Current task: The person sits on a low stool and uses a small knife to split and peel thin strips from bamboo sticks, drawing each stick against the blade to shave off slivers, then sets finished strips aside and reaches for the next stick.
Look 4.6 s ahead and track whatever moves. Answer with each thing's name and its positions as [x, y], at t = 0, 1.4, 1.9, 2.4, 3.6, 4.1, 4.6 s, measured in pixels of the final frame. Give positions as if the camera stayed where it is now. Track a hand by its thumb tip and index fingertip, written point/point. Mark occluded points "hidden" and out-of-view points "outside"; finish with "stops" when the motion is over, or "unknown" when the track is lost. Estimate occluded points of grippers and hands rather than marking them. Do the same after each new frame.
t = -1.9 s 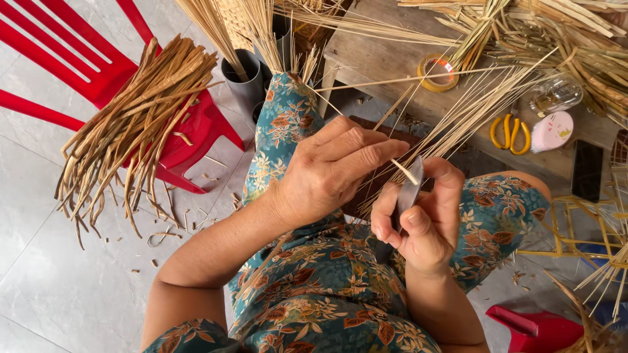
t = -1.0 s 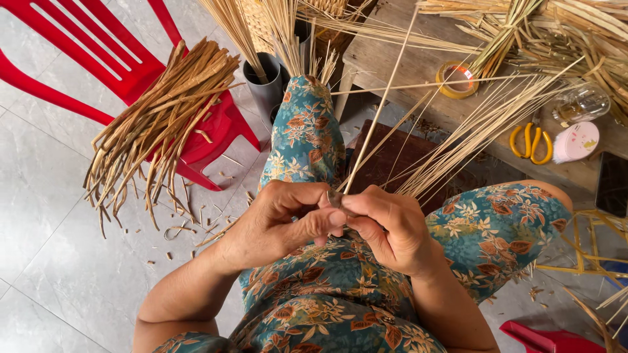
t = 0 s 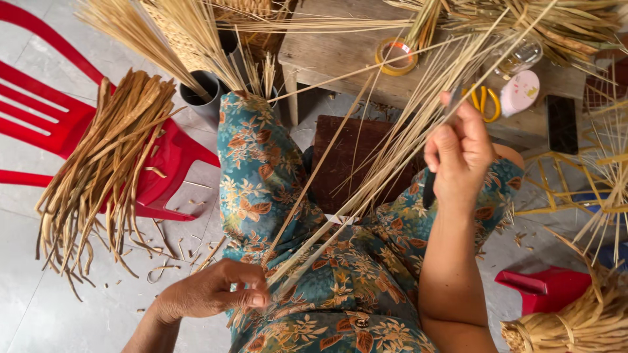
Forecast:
small knife with black handle: [439, 147] [520, 90] [541, 97] [527, 104] [433, 128] [346, 185] [335, 220]
thin bamboo strip: [383, 178] [426, 111] [324, 72] [444, 55] hidden hidden hidden
long pale bamboo stick: [306, 186] [306, 186] [306, 186] [306, 186] [318, 153] [325, 163] [332, 172]
left hand: [265, 300]/[262, 307] [330, 173]/[334, 192] [313, 100]/[328, 108] [447, 60]/[454, 58] [312, 154]/[323, 149] [313, 161]/[312, 146] [309, 179]/[310, 161]
right hand: [443, 120]/[449, 94] [524, 56]/[533, 35] [599, 41]/[588, 50] [586, 47]/[580, 53] [438, 98]/[424, 70] [336, 168]/[320, 136] [346, 193]/[327, 149]

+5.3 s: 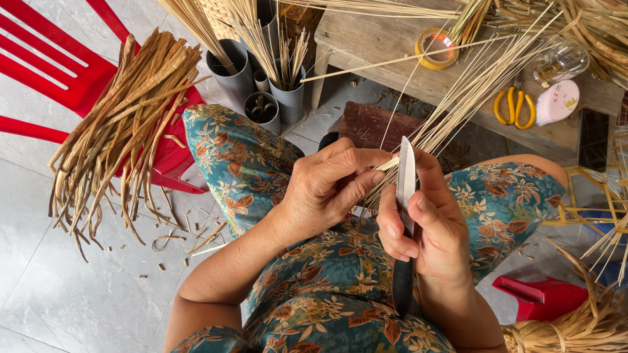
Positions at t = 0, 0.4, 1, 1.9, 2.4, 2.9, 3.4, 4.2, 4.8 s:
small knife with black handle: [405, 224] [408, 226] [423, 222] [408, 212] [414, 212] [392, 211] [346, 225] [352, 222] [369, 215]
long pale bamboo stick: [383, 168] [387, 174] [382, 179] [377, 169] [383, 165] [400, 147] [347, 150] [370, 106] [384, 80]
left hand: [381, 177]/[386, 155] [384, 183]/[391, 161] [372, 191]/[376, 178] [363, 183]/[369, 175] [362, 179]/[365, 172] [382, 167]/[382, 129] [439, 35]/[431, 34] unknown
right hand: [425, 196]/[409, 148] [426, 194]/[410, 154] [441, 187]/[425, 149] [416, 174]/[402, 146] [426, 174]/[413, 143] [393, 170]/[383, 161] [324, 192]/[322, 188] [329, 187]/[328, 189] [348, 174]/[347, 176]

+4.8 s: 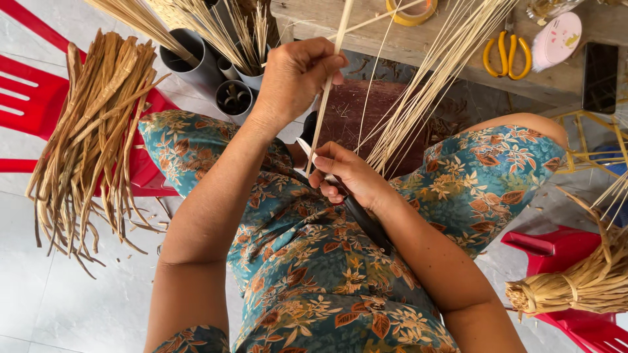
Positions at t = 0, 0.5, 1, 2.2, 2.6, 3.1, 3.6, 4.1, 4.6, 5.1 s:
small knife with black handle: [348, 199] [379, 179] [383, 154] [420, 159] [411, 166] [451, 197] [428, 235] [407, 238] [400, 240] [398, 240]
long pale bamboo stick: [337, 49] [321, 13] [368, 46] [269, 73] [270, 111] [262, 200] [281, 224] [277, 224] stops
split length of bamboo stick: hidden hidden [366, 26] [352, 54] stops
left hand: [338, 60]/[342, 63] [326, 20]/[331, 20] [369, 80]/[373, 71] [247, 48]/[259, 42] [299, 165]/[300, 145] [363, 179]/[375, 156] [384, 187]/[400, 158] [381, 194]/[394, 160] [377, 190]/[391, 163] [372, 190]/[389, 163]
right hand: [319, 159]/[320, 161] [361, 131]/[351, 128] [371, 120]/[371, 126] [388, 155]/[385, 156] [387, 156]/[389, 150] [460, 159]/[435, 143] [455, 211]/[431, 154] [427, 206]/[406, 160] [419, 211]/[399, 164] [416, 212]/[399, 163]

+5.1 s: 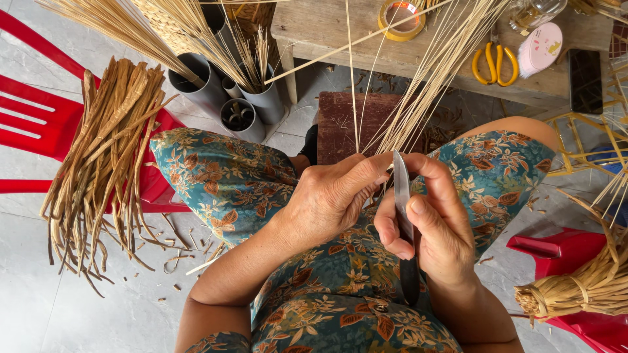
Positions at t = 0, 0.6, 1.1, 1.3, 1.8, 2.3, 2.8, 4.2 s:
small knife with black handle: [405, 227] [402, 225] [397, 220] [416, 216] [402, 214] [389, 220] [359, 213] [399, 195]
long pale bamboo stick: [289, 222] [289, 221] [292, 218] [378, 166] [373, 164] [364, 162] [332, 155] [398, 99]
left hand: [378, 184]/[393, 157] [365, 182]/[391, 151] [375, 175]/[381, 162] [372, 179]/[378, 160] [373, 173]/[369, 161] [374, 167]/[377, 139] [416, 23]/[407, 17] [363, 143]/[361, 138]
right hand: [420, 199]/[402, 157] [414, 195]/[397, 160] [406, 189]/[388, 154] [423, 185]/[403, 148] [414, 181]/[394, 146] [389, 179]/[371, 152] [340, 179]/[327, 169] [401, 142]/[382, 131]

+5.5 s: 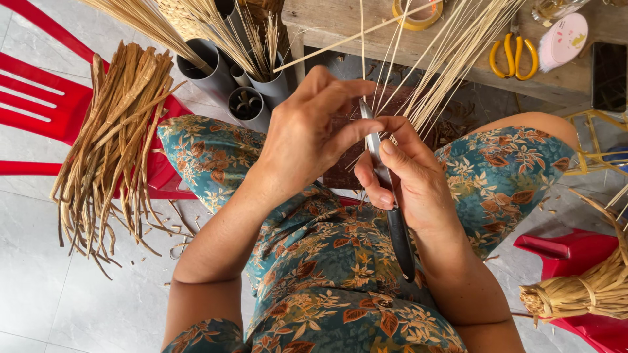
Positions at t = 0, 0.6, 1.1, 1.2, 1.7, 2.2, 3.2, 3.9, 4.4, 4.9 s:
small knife with black handle: [388, 188] [374, 195] [420, 176] [429, 176] [572, 212] [613, 244] [602, 65] [550, 78] [493, 103] [499, 78]
long pale bamboo stick: [391, 64] [412, 48] [329, 57] [321, 50] [221, 27] [242, 40] outside outside outside outside
left hand: [369, 123]/[365, 94] [396, 81]/[391, 83] outside outside outside outside outside outside [495, 4]/outside outside
right hand: [391, 139]/[374, 130] [364, 139]/[348, 124] [425, 130]/[417, 122] [441, 128]/[434, 119] [621, 175]/[605, 183] outside outside [559, 35]/[549, 29] [481, 47]/[466, 49] [487, 43]/[470, 33]

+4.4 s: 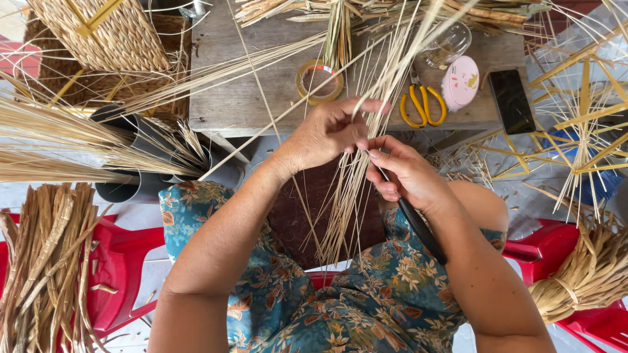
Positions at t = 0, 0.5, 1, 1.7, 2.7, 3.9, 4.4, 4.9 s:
small knife with black handle: [402, 201] [397, 182] [396, 175] [417, 165] [412, 175] [497, 182] [527, 298] [481, 317]
long pale bamboo stick: [368, 96] [317, 73] [305, 70] [254, 54] [301, 76] [327, 74] [293, 88] [309, 103]
left hand: [368, 125]/[385, 109] [320, 67]/[338, 90] [310, 68]/[334, 83] [266, 57]/[292, 53] [330, 107]/[352, 118] [270, 60]/[290, 64] [287, 77]/[295, 83] [317, 110]/[319, 112]
right hand: [373, 153]/[363, 150] [374, 155]/[360, 139] [374, 149]/[367, 154] [423, 121]/[404, 114] [399, 119]/[395, 102] [515, 122]/[510, 112] [558, 247]/[550, 241] [483, 238]/[482, 245]

